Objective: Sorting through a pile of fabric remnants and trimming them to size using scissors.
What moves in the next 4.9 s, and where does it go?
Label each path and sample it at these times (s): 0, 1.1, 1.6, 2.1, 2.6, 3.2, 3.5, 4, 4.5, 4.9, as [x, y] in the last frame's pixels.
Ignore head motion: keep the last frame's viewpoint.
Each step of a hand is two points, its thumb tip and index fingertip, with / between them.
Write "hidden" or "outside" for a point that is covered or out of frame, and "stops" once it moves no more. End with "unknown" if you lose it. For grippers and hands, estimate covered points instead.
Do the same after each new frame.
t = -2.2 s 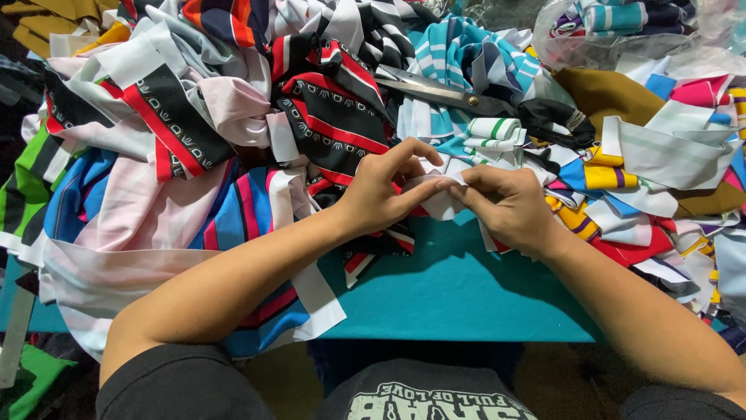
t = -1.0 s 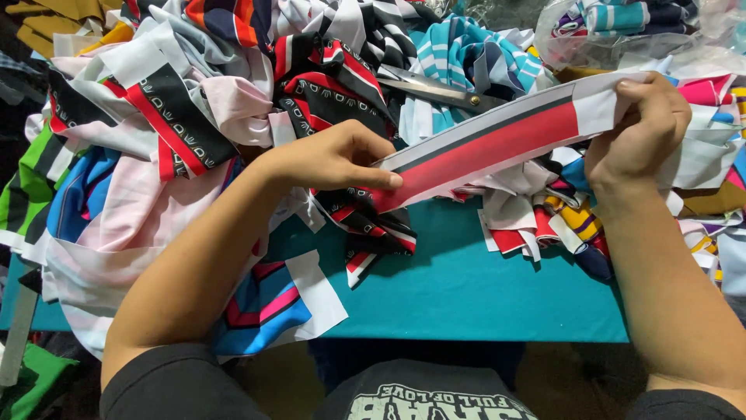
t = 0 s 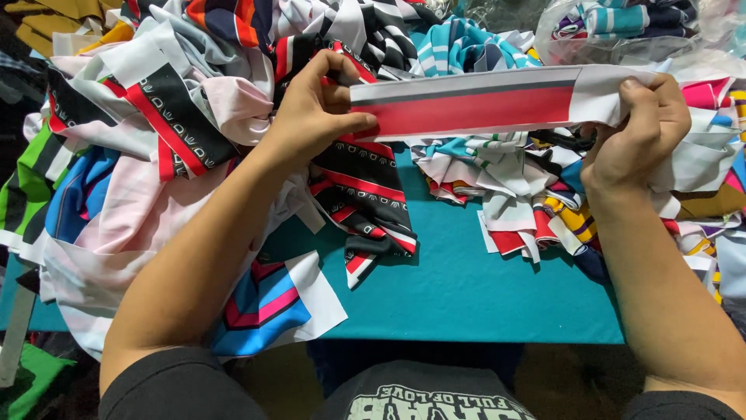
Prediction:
red, white and black fabric strip: [484, 106] [460, 112] [465, 140] [488, 134] [491, 150] [496, 170] [495, 162] [477, 151] [438, 151] [439, 148]
left hand: [373, 115]/[354, 83] [351, 96]/[375, 83] [383, 115]/[393, 113] [384, 122]/[402, 112] [474, 100]/[472, 102] [409, 143]/[427, 138] [418, 114]/[426, 112] [419, 100]/[432, 71] [432, 116]/[422, 95] [438, 118]/[428, 97]
right hand: [631, 90]/[627, 98] [561, 90]/[556, 90] [553, 113]/[545, 105] [594, 113]/[591, 112] [537, 103]/[538, 107] [573, 136]/[570, 141] [581, 127]/[579, 129] [540, 108]/[532, 106] [442, 123]/[445, 122] [444, 121]/[449, 127]

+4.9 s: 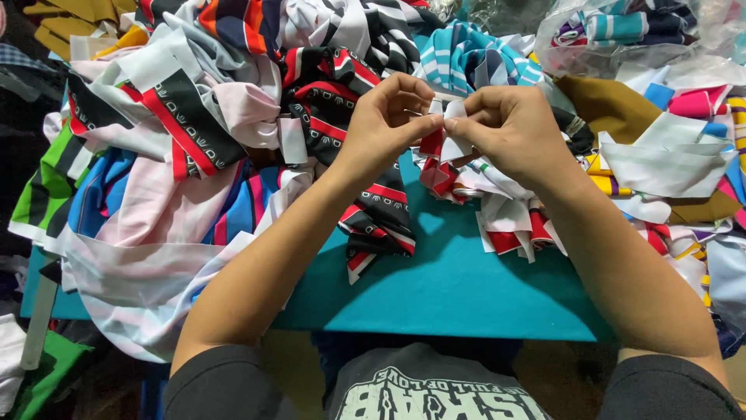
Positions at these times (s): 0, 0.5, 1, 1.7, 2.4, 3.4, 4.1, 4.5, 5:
red, white and black fabric strip: [438, 149] [437, 149] [425, 155] [441, 154] [426, 130] [436, 130] [433, 131] [430, 134] [436, 136]
left hand: [437, 121]/[429, 100] [448, 129]/[435, 107] [428, 114]/[430, 96] [437, 127]/[446, 108] [412, 102]/[415, 91] [395, 121]/[404, 114] stops
right hand: [444, 123]/[449, 129] [446, 125]/[435, 134] [455, 136]/[422, 117] [435, 149]/[433, 142] [447, 155]/[440, 141] [469, 139]/[467, 115] [472, 146]/[471, 131] [465, 158]/[461, 150] [471, 147]/[481, 151]

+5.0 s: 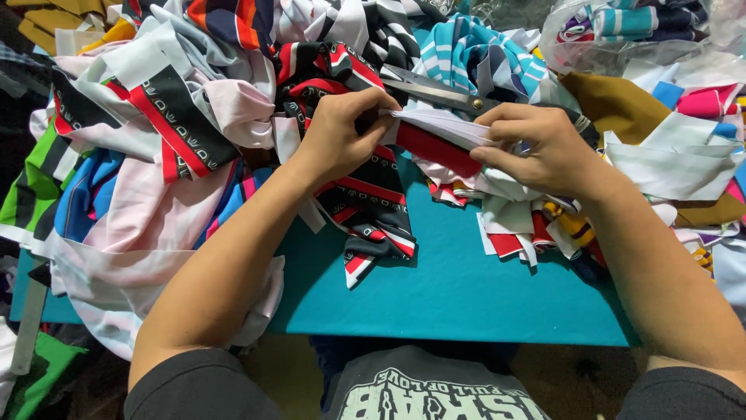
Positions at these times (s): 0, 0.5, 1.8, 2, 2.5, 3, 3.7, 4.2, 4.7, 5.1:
red, white and black fabric strip: [437, 138] [431, 145] [439, 133] [440, 134] [444, 123] [440, 129] [464, 138] [458, 160] [449, 167] [442, 157]
left hand: [393, 120]/[401, 111] [392, 121]/[401, 119] [385, 113]/[393, 104] [386, 115]/[394, 104] [385, 111]/[392, 98] [386, 113]/[394, 105] [412, 153]/[421, 137] [428, 163]/[432, 146] [437, 147]/[440, 142] [427, 162]/[431, 156]
right hand: [473, 150]/[484, 154] [467, 173]/[466, 167] [490, 153]/[483, 127] [486, 155]/[486, 141] [492, 134]/[499, 114] [484, 144]/[492, 138] [507, 113]/[499, 99] [468, 145]/[477, 121] [447, 164]/[446, 143] [458, 154]/[449, 141]

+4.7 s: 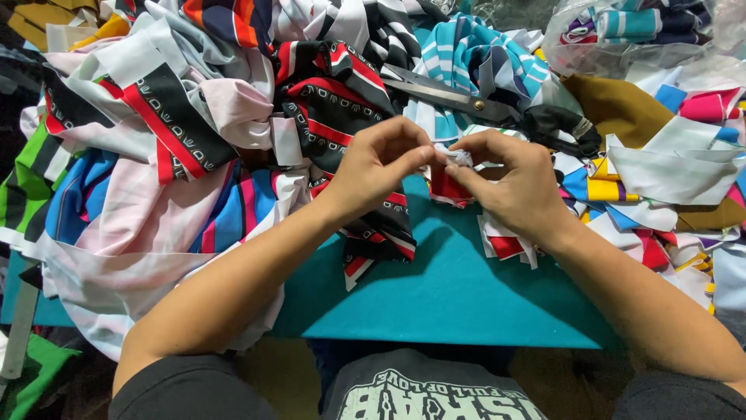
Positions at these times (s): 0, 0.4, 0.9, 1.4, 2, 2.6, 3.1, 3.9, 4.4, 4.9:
red, white and black fabric strip: [450, 170] [442, 160] [444, 157] [438, 176] [440, 192] [452, 160] [441, 170] [436, 172] [436, 163] [439, 164]
left hand: [438, 150]/[440, 145] [427, 165]/[431, 159] [430, 161]/[434, 151] [436, 179]/[440, 177] [440, 194]/[448, 187] [444, 175]/[427, 135] [435, 163]/[438, 157] [415, 147]/[436, 148] [427, 167]/[434, 144] [433, 166]/[444, 157]
right hand: [447, 168]/[447, 147] [458, 157]/[449, 145] [454, 169]/[444, 151] [443, 190]/[429, 140] [447, 202]/[433, 178] [459, 161]/[447, 165] [451, 171]/[427, 154] [464, 168]/[426, 147] [442, 183]/[430, 138] [436, 169]/[429, 161]

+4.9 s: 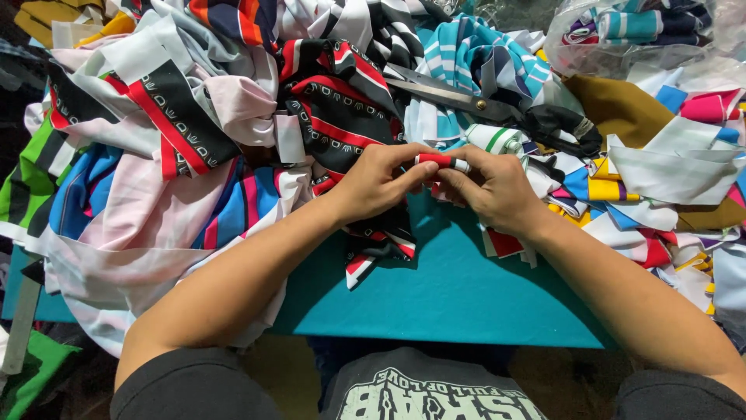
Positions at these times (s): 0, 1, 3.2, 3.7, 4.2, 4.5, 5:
clear plastic bag of fabric rolls: [632, 34] [632, 34] [626, 48] [631, 38] [640, 35] [626, 40] [632, 53]
left hand: [435, 164]/[446, 155] [431, 156]/[442, 140] [563, 33]/[584, 32] [557, 42]/[596, 16] [561, 65]/[627, 18] [489, 204]/[529, 180] [327, 266]/[321, 245]
right hand: [438, 167]/[431, 160] [452, 159]/[447, 148] unknown

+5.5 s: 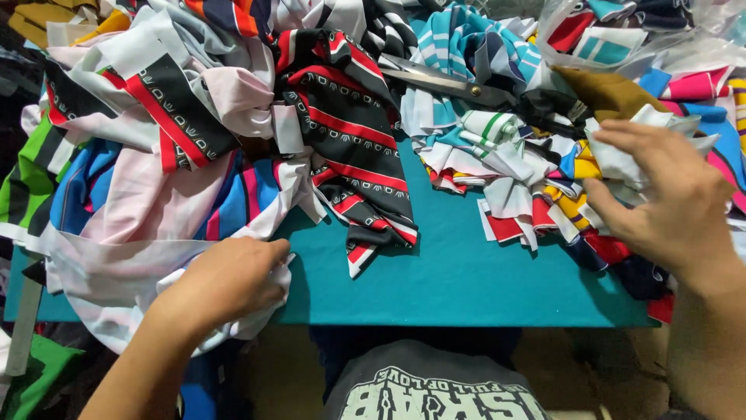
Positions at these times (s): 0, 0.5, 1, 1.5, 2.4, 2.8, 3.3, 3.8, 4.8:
black patterned fabric with red stripes: [350, 134] [350, 134] [349, 132] [340, 112] [350, 110] [329, 124] [327, 112] stops
blue fabric with pink stripes and white edge: [245, 222] [205, 206] [233, 192] stops
white fabric with green stripes: [492, 127] [492, 127] [492, 127] [492, 127] [492, 127] [492, 127] [492, 127] [508, 147] [435, 142]
left hand: [273, 294]/[275, 263] [276, 189]/[292, 175] [396, 240]/[422, 212] [359, 211]/[363, 186] [424, 177]/[425, 156] [335, 232]/[313, 213] [449, 133]/[455, 133] [490, 133]/[487, 134] [435, 130]/[439, 146]
right hand: [589, 176]/[598, 130] [542, 196]/[537, 169] [490, 196]/[488, 155] [515, 164]/[503, 161] [548, 153]/[531, 148] [537, 153]/[525, 145] [527, 154]/[536, 117] [546, 156]/[530, 141] [470, 176]/[465, 126]

